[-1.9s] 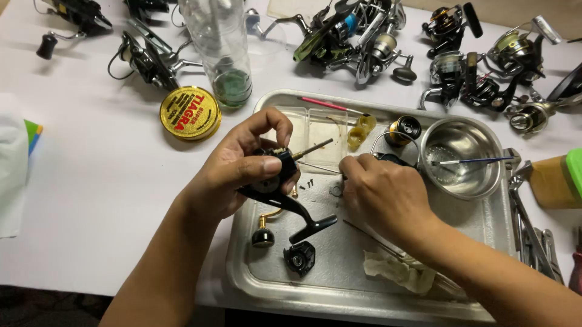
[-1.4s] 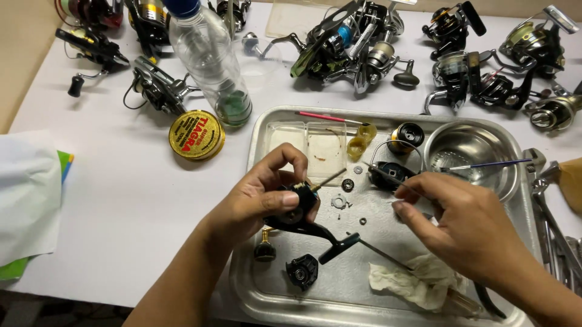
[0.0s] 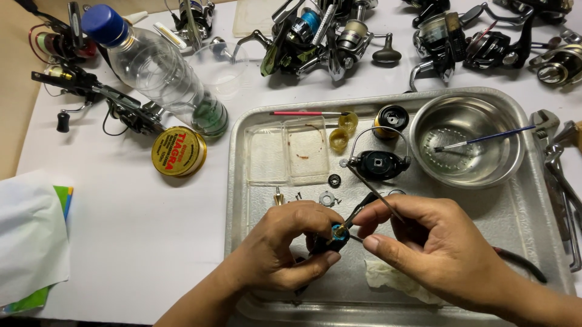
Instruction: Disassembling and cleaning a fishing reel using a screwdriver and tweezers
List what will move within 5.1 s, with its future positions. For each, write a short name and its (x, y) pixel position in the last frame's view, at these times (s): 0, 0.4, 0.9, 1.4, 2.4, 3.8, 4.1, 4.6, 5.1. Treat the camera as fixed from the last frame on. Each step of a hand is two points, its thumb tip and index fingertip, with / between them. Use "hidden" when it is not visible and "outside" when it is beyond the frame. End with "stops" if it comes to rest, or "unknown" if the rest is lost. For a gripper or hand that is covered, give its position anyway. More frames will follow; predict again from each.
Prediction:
pink-handled screwdriver: (393, 210) (393, 209) (395, 204) (397, 208) (406, 206) (391, 228) (390, 225) (388, 227) (382, 227)
small blue reel ring: (339, 233) (340, 234) (341, 238) (343, 240) (327, 226) (332, 234) hidden hidden hidden
left hand: (337, 256)/(327, 237) (336, 258)/(329, 228) (336, 261)/(328, 228) (335, 263)/(328, 230) (336, 257)/(325, 219) (348, 270)/(333, 232) (348, 266)/(334, 229) (347, 262)/(333, 227) (347, 260)/(331, 228)
right hand: (363, 242)/(354, 230) (361, 238)/(353, 229) (366, 236)/(356, 225) (370, 237)/(357, 224) (422, 212)/(402, 202) (413, 237)/(397, 216) (411, 231)/(397, 213) (408, 234)/(393, 213) (400, 235)/(389, 214)

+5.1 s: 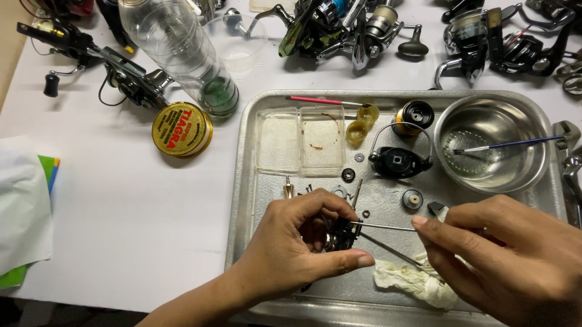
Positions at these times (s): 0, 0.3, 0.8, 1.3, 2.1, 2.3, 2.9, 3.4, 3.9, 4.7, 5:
black fishing reel body: (342, 235) (342, 235) (337, 230) (336, 228) (334, 227) (334, 227) (340, 233) (348, 235) (357, 243) (369, 262) (372, 259)
pink-handled screwdriver: (409, 229) (408, 229) (404, 234) (400, 232) (395, 232) (395, 231) (406, 219) (417, 208) (441, 202) (411, 227) (415, 224)
small blue reel ring: hidden hidden hidden hidden hidden hidden hidden hidden (368, 233) (385, 258) (385, 259)
left hand: (369, 261)/(352, 225) (371, 263)/(353, 228) (367, 258)/(346, 219) (369, 254)/(341, 218) (368, 251)/(334, 215) (368, 250)/(336, 217) (374, 261)/(344, 225) (376, 272)/(355, 228) (383, 281)/(355, 215) (382, 302)/(370, 232) (381, 294)/(376, 237)
right hand: (428, 239)/(419, 215) (420, 228)/(417, 217) (413, 236)/(416, 228) (409, 236)/(408, 225) (404, 234)/(404, 227) (406, 230)/(405, 223) (420, 222)/(419, 209) (429, 217)/(423, 210) (417, 227)/(412, 209) (395, 253)/(381, 245) (395, 261)/(382, 248)

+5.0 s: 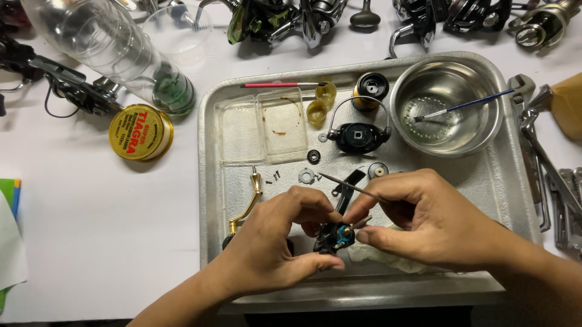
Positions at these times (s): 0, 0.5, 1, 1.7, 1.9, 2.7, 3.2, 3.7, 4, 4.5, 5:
black fishing reel body: (333, 236) (336, 238) (333, 237) (313, 211) (308, 205) (325, 183) (323, 206) (330, 224) stops
pink-handled screwdriver: (373, 196) (384, 211) (391, 210) (398, 159) (414, 141) (553, 95) (510, 184) (449, 250) (440, 249) (442, 252) (446, 249)
small blue reel ring: (345, 234) (344, 241) (343, 239) (306, 190) (299, 178) (319, 162) (323, 200) (331, 220) stops
left hand: (344, 268)/(334, 214) (339, 256)/(340, 218) (337, 253)/(337, 222) (309, 214)/(300, 185) (298, 204)/(296, 173) (313, 187)/(324, 153) (323, 215)/(320, 188) (332, 234)/(331, 209) (331, 235)/(335, 208) stops
right hand: (356, 235)/(344, 224) (355, 249)/(353, 238) (356, 242)/(358, 235) (406, 184)/(399, 164) (421, 172)/(418, 137) (542, 126)/outside (537, 187)/outside (472, 256)/(523, 262) (438, 243)/(432, 254) (448, 251)/(487, 261) (443, 246)/(460, 263)

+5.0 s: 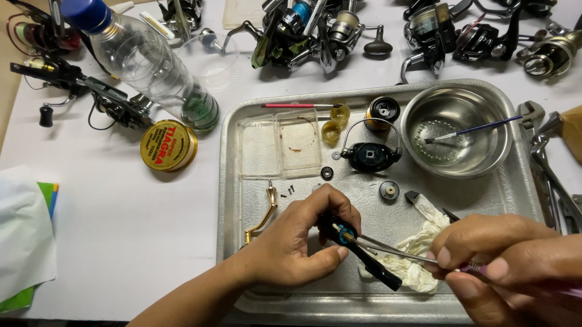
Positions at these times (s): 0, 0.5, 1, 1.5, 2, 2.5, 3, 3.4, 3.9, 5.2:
black fishing reel body: (344, 236) (344, 237) (345, 237) (344, 238) (343, 234) (344, 235) (345, 235) (345, 234) (345, 235) (332, 230)
pink-handled screwdriver: (455, 266) (452, 261) (453, 257) (452, 220) (454, 223) (458, 227) (455, 226) (455, 224) (461, 218) (486, 205)
small blue reel ring: (346, 233) (345, 236) (346, 237) (347, 240) (347, 247) (348, 249) (349, 249) (350, 247) (353, 244) (353, 233)
left hand: (342, 248)/(351, 226) (344, 251)/(351, 226) (345, 252)/(352, 229) (351, 256)/(352, 227) (343, 259)/(336, 214) (343, 257)/(338, 215) (344, 257)/(337, 217) (347, 256)/(336, 216) (351, 259)/(334, 214) (353, 256)/(334, 208)
right hand: (452, 263)/(469, 280) (452, 263)/(447, 260) (462, 266)/(501, 252) (461, 224)/(484, 205) (466, 226)/(490, 204) (473, 230)/(498, 210) (470, 229)/(494, 210) (470, 227)/(494, 205) (473, 220)/(498, 198) (515, 200)/(537, 176)

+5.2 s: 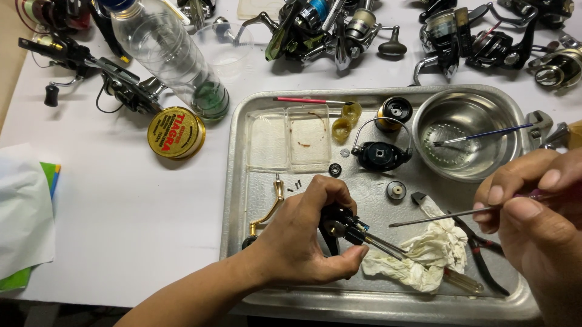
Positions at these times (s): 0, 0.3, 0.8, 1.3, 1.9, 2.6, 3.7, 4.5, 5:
black fishing reel body: (342, 225) (341, 225) (341, 225) (342, 225) (343, 222) (356, 222) (345, 212) (346, 203) (337, 192)
pink-handled screwdriver: (496, 208) (494, 207) (492, 201) (493, 200) (490, 198) (500, 192) (496, 195) (486, 190) (445, 198)
small blue reel ring: (363, 229) (362, 228) (361, 227) (362, 227) (360, 227) (362, 225) (348, 203) (348, 183) (336, 183)
left hand: (362, 252)/(346, 203) (360, 250)/(345, 201) (361, 250)/(345, 196) (361, 248)/(348, 200) (356, 246)/(352, 203) (364, 241)/(371, 211) (362, 221)/(355, 196) (334, 200)/(344, 180) (344, 215)/(327, 180)
right hand: (526, 205)/(549, 182) (521, 204)/(545, 179) (512, 195)/(538, 179) (513, 196)/(542, 177) (507, 195)/(535, 178) (524, 188)/(535, 170) (525, 202)/(550, 182) (516, 200)/(535, 176) (425, 215)/(462, 205)

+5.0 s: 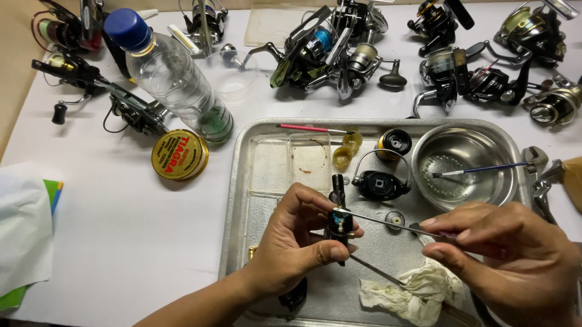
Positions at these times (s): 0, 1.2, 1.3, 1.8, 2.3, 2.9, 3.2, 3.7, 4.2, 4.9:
black fishing reel body: (339, 227) (337, 225) (336, 224) (339, 224) (338, 224) (346, 240) (342, 236) (341, 245) (335, 238) (332, 226)
pink-handled screwdriver: (446, 238) (411, 240) (410, 241) (413, 242) (422, 226) (433, 223) (422, 231) (382, 241) (374, 240) (381, 222)
small blue reel ring: (339, 218) (338, 220) (338, 219) (340, 221) (341, 220) (355, 234) (355, 228) (358, 232) (351, 226) (362, 211)
left hand: (346, 252)/(330, 214) (352, 253)/(325, 219) (352, 252)/(326, 218) (354, 250)/(330, 219) (354, 251)/(332, 220) (359, 260)/(343, 224) (363, 259)/(350, 213) (370, 269)/(343, 216) (362, 258)/(336, 214) (357, 248)/(327, 204)
right hand: (426, 253)/(463, 247) (430, 246)/(420, 236) (428, 249)/(420, 240) (429, 249)/(418, 239) (441, 229)/(435, 223) (425, 236)/(421, 217) (419, 238)/(419, 233) (371, 244)/(372, 234) (362, 236)/(364, 237) (375, 222)/(376, 218)

